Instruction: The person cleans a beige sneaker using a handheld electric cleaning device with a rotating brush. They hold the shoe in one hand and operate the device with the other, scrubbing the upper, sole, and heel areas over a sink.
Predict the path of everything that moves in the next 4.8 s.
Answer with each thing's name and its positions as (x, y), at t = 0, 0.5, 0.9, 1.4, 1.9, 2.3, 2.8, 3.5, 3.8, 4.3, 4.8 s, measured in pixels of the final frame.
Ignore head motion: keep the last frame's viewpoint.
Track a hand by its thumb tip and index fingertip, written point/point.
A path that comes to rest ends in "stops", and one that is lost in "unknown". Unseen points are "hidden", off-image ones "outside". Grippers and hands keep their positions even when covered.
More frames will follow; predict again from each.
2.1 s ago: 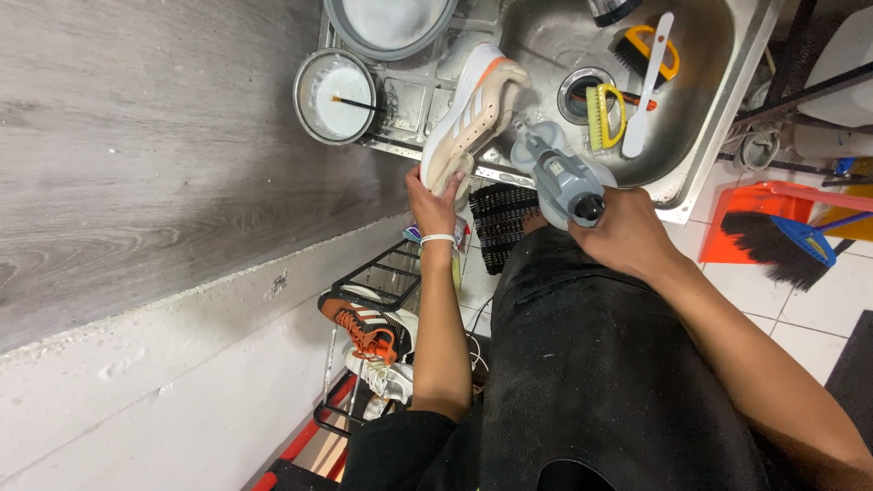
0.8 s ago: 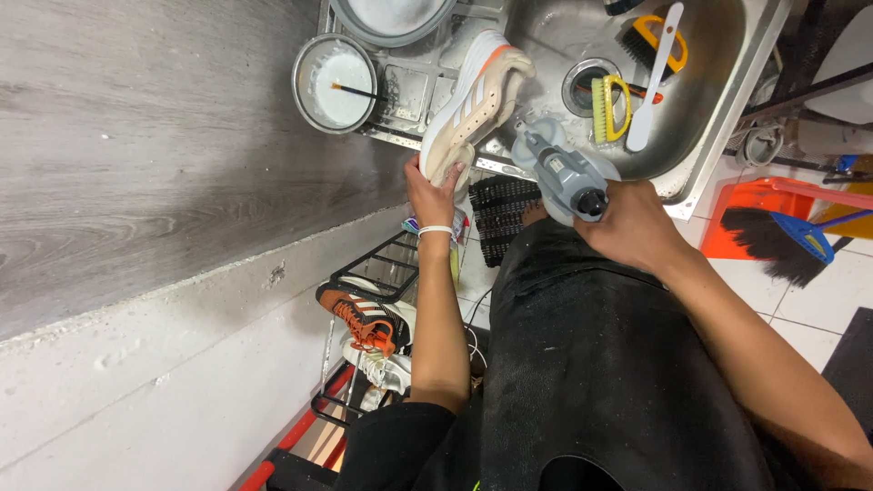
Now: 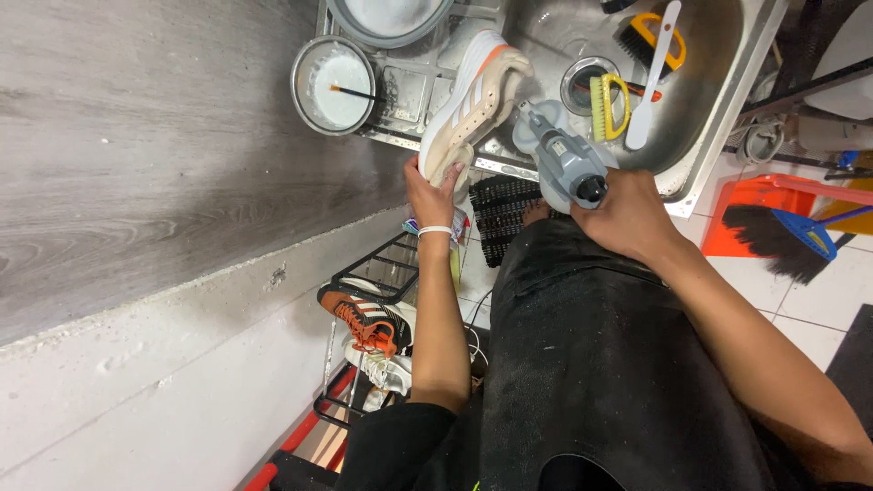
beige sneaker: (472, 105) (473, 106) (472, 105) (462, 122) stops
gray handheld electric cleaning gun: (565, 160) (579, 150) (579, 148) (599, 168) (609, 162) (610, 161) (600, 159) (594, 156) (589, 153) (589, 161) (589, 161)
left hand: (461, 166)/(422, 160) (462, 165)/(421, 160) (462, 165)/(421, 160) (425, 151)/(413, 151) (411, 132)/(399, 131) stops
right hand: (578, 198)/(602, 216) (586, 189)/(610, 212) (584, 185)/(609, 211) (604, 207)/(622, 240) (611, 210)/(629, 245) (614, 208)/(635, 243) (607, 208)/(629, 242) (597, 205)/(623, 237) stops

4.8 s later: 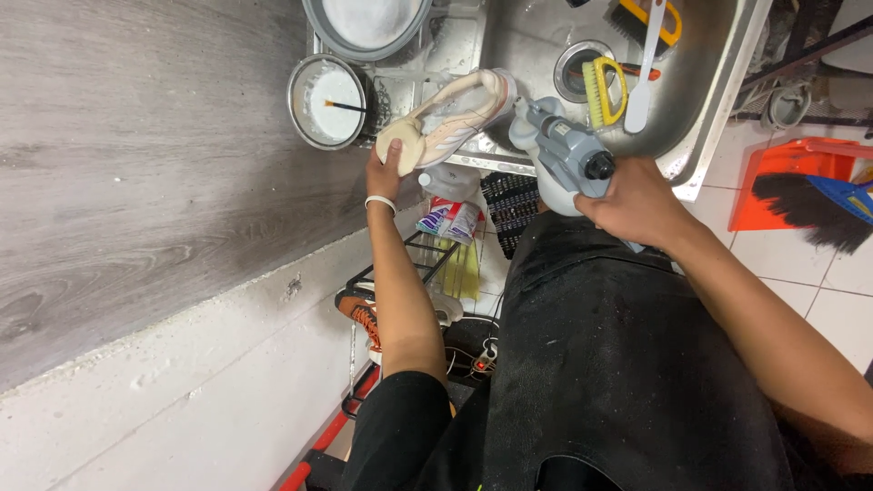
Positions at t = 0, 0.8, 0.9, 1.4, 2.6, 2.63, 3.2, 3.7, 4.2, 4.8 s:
beige sneaker: (447, 119) (445, 119) (447, 117) (446, 119) (445, 120) (444, 121) (445, 123) (455, 134) stops
gray handheld electric cleaning gun: (565, 151) (554, 153) (558, 150) (553, 154) (549, 155) (550, 155) (551, 155) (548, 178) (562, 187) (543, 205)
left hand: (393, 138)/(386, 138) (395, 138)/(387, 138) (396, 138)/(387, 138) (395, 138)/(387, 137) (398, 138)/(390, 138) (398, 137)/(391, 138) (400, 147)/(385, 142) (417, 166)/(388, 154) (416, 166)/(387, 155) (421, 171)/(390, 159)
right hand: (574, 193)/(605, 223) (564, 192)/(599, 213) (563, 189)/(598, 210) (560, 192)/(598, 210) (554, 189)/(593, 210) (554, 187)/(593, 210) (560, 194)/(595, 218) (560, 210)/(590, 228) (567, 217)/(599, 238) (562, 235)/(593, 252)

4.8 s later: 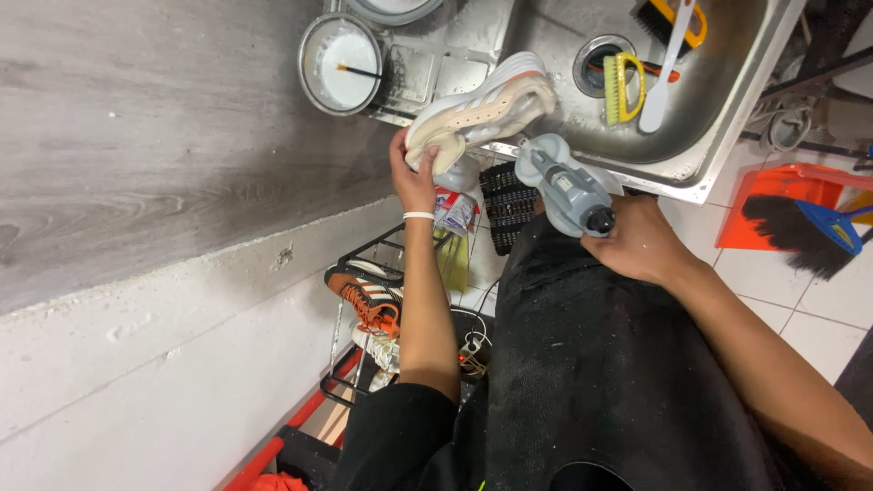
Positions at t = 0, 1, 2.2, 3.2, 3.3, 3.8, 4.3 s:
gray handheld electric cleaning gun: (566, 187) (554, 172) (547, 153) (557, 153) (556, 154) (541, 152) (542, 148)
left hand: (438, 144)/(406, 128) (409, 115)/(414, 109) (404, 164)/(387, 157) (519, 161)/(555, 162) (517, 161)/(554, 163) (508, 156)/(536, 164) (509, 149)/(535, 157)
right hand: (581, 220)/(611, 239) (572, 216)/(578, 197) (568, 191)/(596, 209) (578, 206)/(598, 223) (575, 207)/(593, 227) (551, 198)/(579, 224) (555, 189)/(583, 213)

